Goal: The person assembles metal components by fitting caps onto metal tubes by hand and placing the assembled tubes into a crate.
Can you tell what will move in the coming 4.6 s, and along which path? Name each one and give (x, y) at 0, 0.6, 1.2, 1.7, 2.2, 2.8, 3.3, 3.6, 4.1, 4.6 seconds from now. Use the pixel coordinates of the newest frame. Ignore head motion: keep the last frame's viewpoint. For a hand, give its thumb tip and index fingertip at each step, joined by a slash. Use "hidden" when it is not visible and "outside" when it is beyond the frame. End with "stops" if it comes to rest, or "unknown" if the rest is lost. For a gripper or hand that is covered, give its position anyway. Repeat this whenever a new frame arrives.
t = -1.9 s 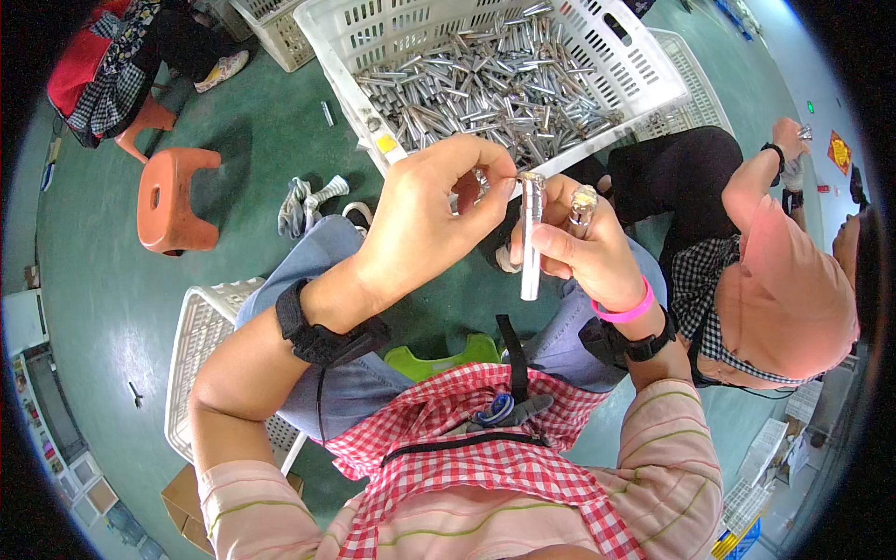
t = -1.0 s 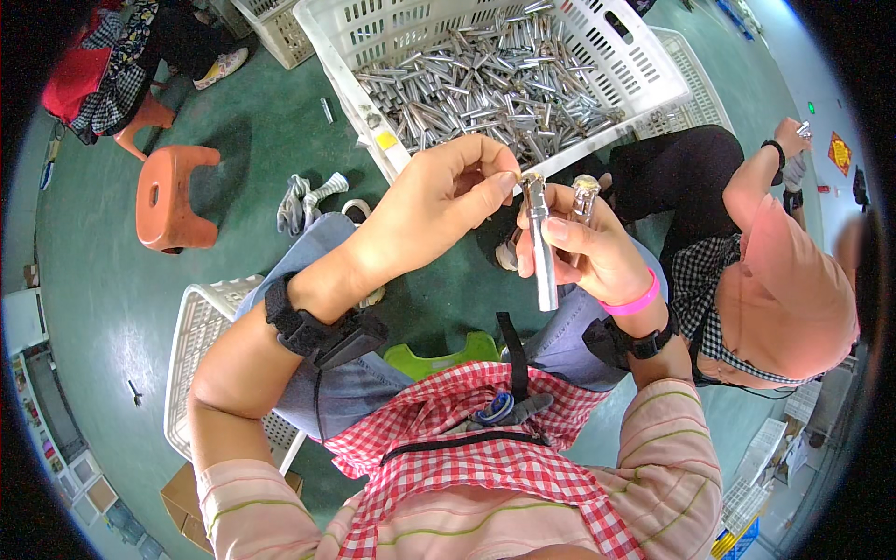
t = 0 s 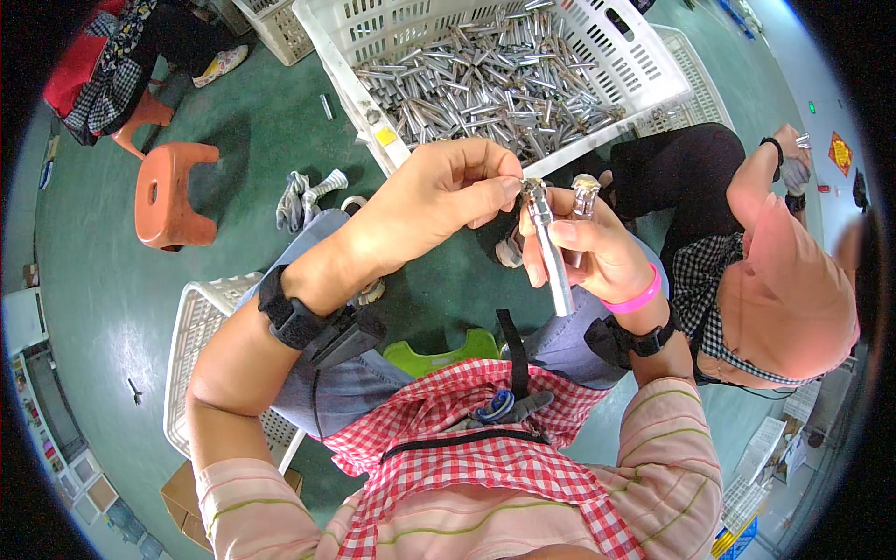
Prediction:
silver metal tube with gold cap: (549, 246) (536, 222) (515, 205) (458, 197) (476, 200) (477, 210) (485, 212) (481, 208) (479, 194) (472, 182)
silver metal tube with gold cap: (581, 216) (576, 206) (562, 206) (512, 218) (524, 204) (526, 206) (533, 208) (527, 203) (531, 195) (519, 203)
left hand: (520, 183)/(514, 186) (512, 164)/(515, 166) (502, 175)/(487, 157) (475, 204)/(474, 174) (470, 171)/(464, 162) (468, 182)/(466, 173) (480, 190)/(469, 171) (478, 190)/(469, 170) (464, 177)/(460, 149) (472, 193)/(469, 157)
right hand: (557, 221)/(528, 226) (544, 204)/(518, 207) (527, 194)/(498, 177) (490, 229)/(466, 253) (499, 212)/(475, 239) (506, 210)/(475, 253) (516, 207)/(483, 252) (509, 204)/(479, 245) (520, 187)/(492, 240) (492, 213)/(486, 232)

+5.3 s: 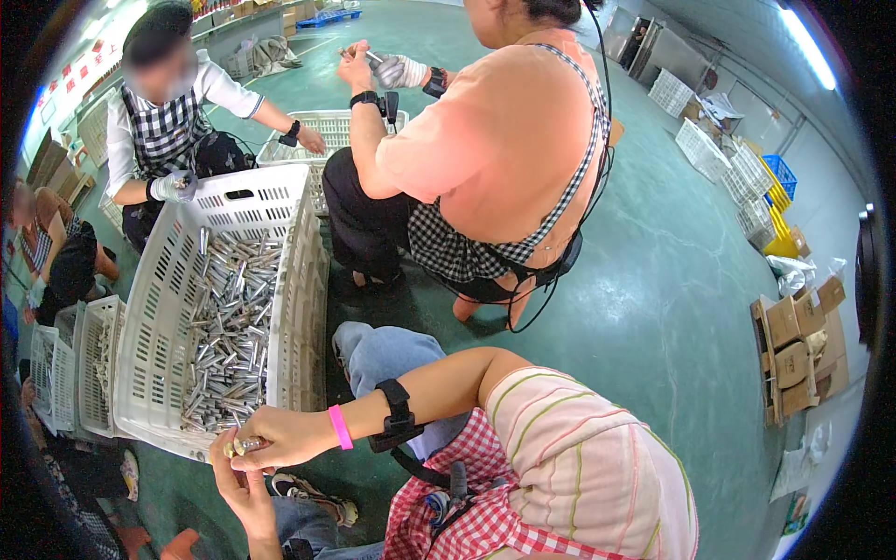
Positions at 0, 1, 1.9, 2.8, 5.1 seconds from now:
silver metal tube with gold cap: (237, 452) (226, 452) (244, 434) (253, 436) (243, 446)
silver metal tube with gold cap: (252, 444) (248, 431) (269, 411) (271, 417) (261, 420)
left hand: (248, 452)/(232, 431) (221, 451)/(215, 431) (252, 441)/(249, 423) (266, 453)/(256, 444) (215, 445)/(269, 457)
right hand: (236, 461)/(261, 466) (233, 452)/(250, 450) (247, 445)/(217, 416) (254, 451)/(241, 435) (244, 455)/(238, 443)

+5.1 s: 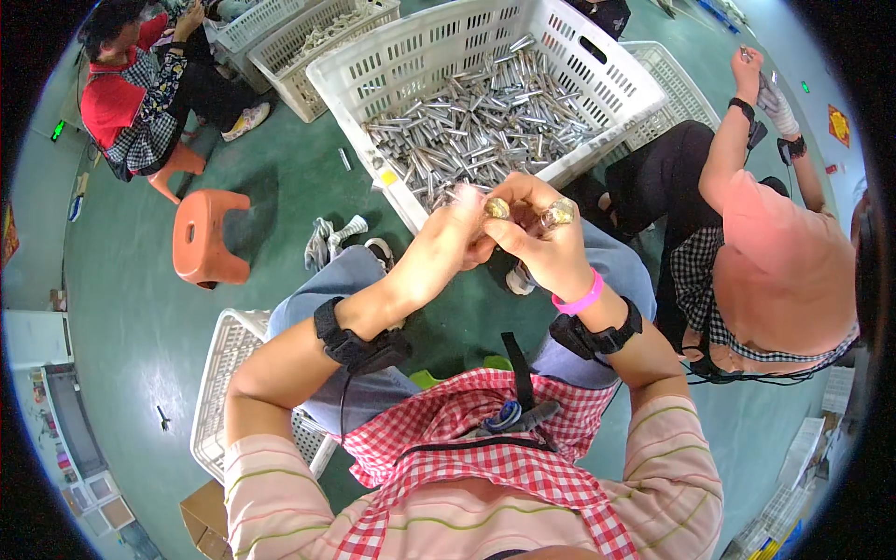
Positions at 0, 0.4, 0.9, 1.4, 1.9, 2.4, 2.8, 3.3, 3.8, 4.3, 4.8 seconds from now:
silver metal tube with gold cap: (496, 213) (489, 216) (486, 203) (490, 228) (498, 234) (468, 229) (459, 226) (452, 236) (469, 219) (443, 162) (163, 341)
silver metal tube with gold cap: (550, 220) (549, 233) (508, 256) (555, 260) (565, 270) (523, 231) (511, 233) (501, 244) (497, 232) (527, 219) (564, 174)
left hand: (477, 183)/(492, 244) (468, 190)/(497, 244) (461, 176)/(494, 229) (477, 218)/(486, 250) (479, 215)/(500, 252) (441, 199)/(463, 247) (429, 200)/(457, 214) (415, 190)/(449, 236) (458, 197)/(473, 231) (419, 133)/(459, 197) (156, 344)/(168, 313)
right hand: (490, 221)/(492, 206) (487, 233)/(489, 207) (482, 230)/(490, 177) (489, 240)/(490, 209) (493, 252)/(502, 229) (481, 261)/(484, 214) (471, 256)/(462, 221) (461, 265)/(462, 243) (467, 247)/(460, 213) (486, 228)/(474, 176) (548, 152)/(521, 145)

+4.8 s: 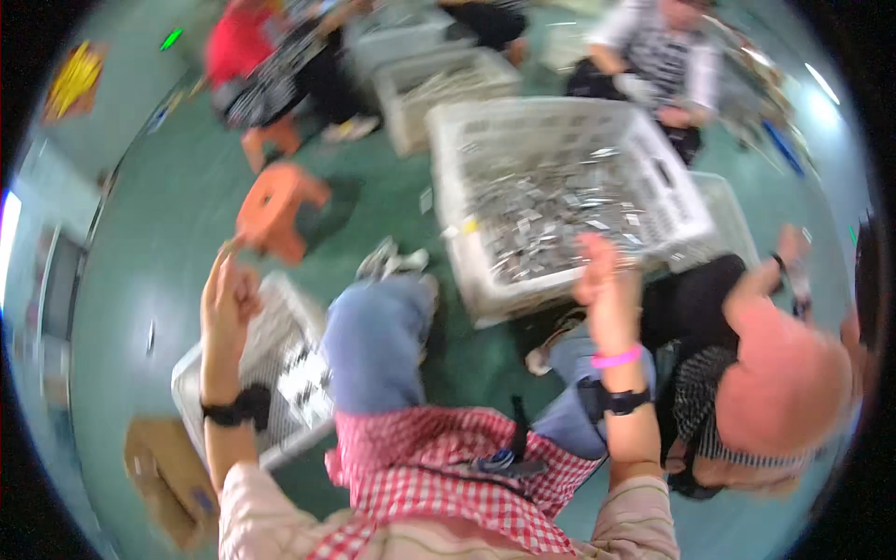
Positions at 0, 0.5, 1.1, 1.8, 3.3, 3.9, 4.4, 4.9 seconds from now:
silver metal tube with gold cap: (235, 255) (258, 357) hidden hidden hidden hidden hidden hidden
silver metal tube with gold cap: (616, 269) (567, 318) (636, 284) (643, 232) (599, 275) (604, 279) stops
left hand: (230, 252)/(250, 237) (252, 354)/(257, 350) (321, 348)/(320, 339) (248, 232)/(257, 233) (594, 267)/(593, 246) (597, 277)/(596, 258) (595, 276)/(595, 249) (588, 256)/(595, 254)
right hand: (610, 248)/(592, 237) (583, 303)/(539, 208) (630, 263)/(615, 265) (622, 227)/(614, 214) (630, 264)/(572, 264) (623, 265)/(579, 281) (628, 256)/(582, 279) (631, 263)/(598, 307)

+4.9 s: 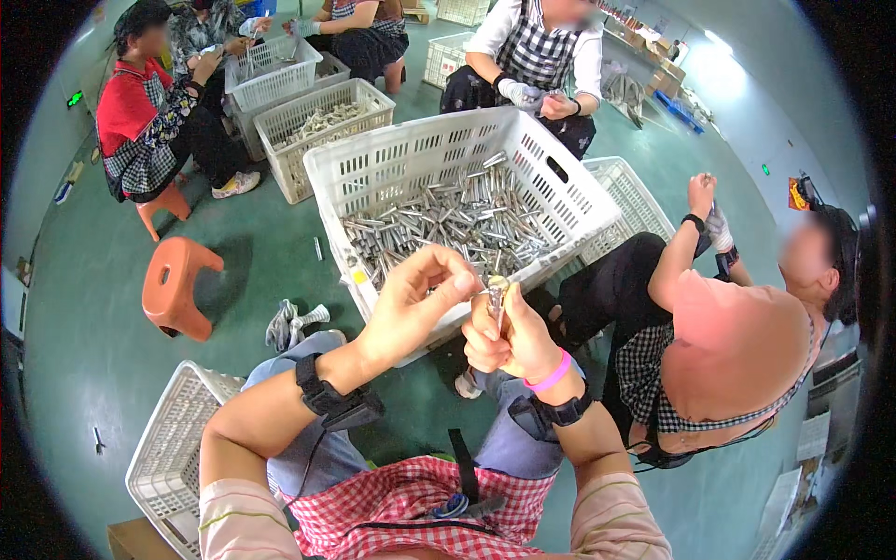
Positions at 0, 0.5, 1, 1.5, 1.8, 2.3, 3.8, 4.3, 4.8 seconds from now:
silver metal tube with gold cap: (497, 304) (485, 298) (490, 302) (486, 309) (487, 310) (489, 307) (484, 305) (502, 316) (485, 336)
left hand: (469, 282)/(478, 276) (486, 297)/(476, 285) (494, 321)/(497, 270) (492, 327)/(498, 291) (492, 332)/(498, 297) (491, 311)/(497, 292) (501, 324)/(506, 270) (505, 361)/(502, 261) (508, 358)/(517, 289)
right hand: (521, 276)/(496, 331) (526, 256)/(472, 305) (513, 269)/(475, 311) (523, 272)/(479, 317) (518, 293)/(480, 334) (528, 277)/(485, 331) (500, 296)/(469, 318) (553, 286)/(467, 324) (509, 312)/(447, 304)

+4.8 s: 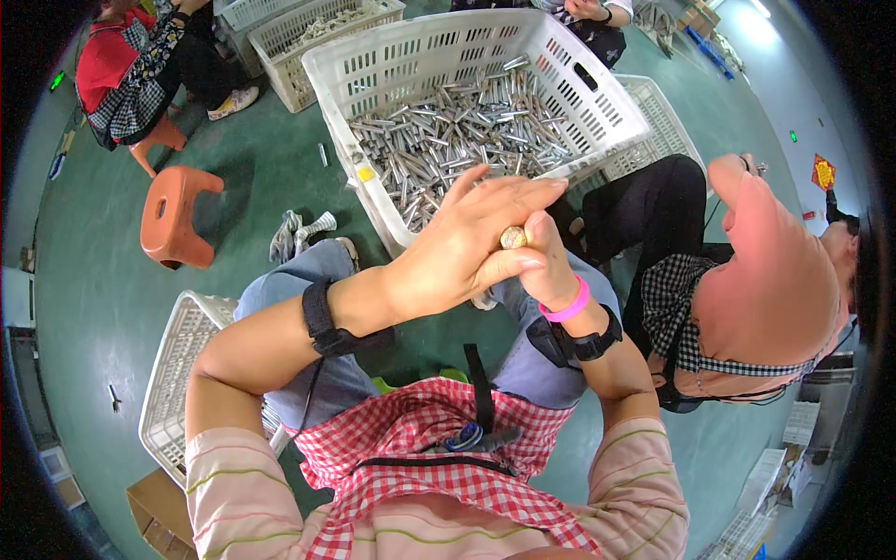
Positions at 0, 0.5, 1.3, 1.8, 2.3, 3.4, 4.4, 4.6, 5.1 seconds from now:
silver metal tube with gold cap: (514, 239) (507, 252) (501, 273) (499, 269) (501, 205) (262, 323) hidden hidden hidden
left hand: (542, 267)/(554, 185) (530, 281)/(556, 217) (520, 304)/(546, 215) (503, 305)/(549, 188) (506, 255)/(511, 213) (266, 321)/(267, 324) (258, 319)/(254, 324) (254, 329)/(244, 331) (228, 334)/(234, 338)
right hand: (547, 210)/(466, 201) (537, 236)/(471, 207) (507, 243)/(482, 256) (489, 247)/(457, 235) (541, 154)/(462, 204) (547, 140)/(534, 181) (512, 144)/(504, 187) (491, 146)/(487, 192) (538, 146)/(537, 186)

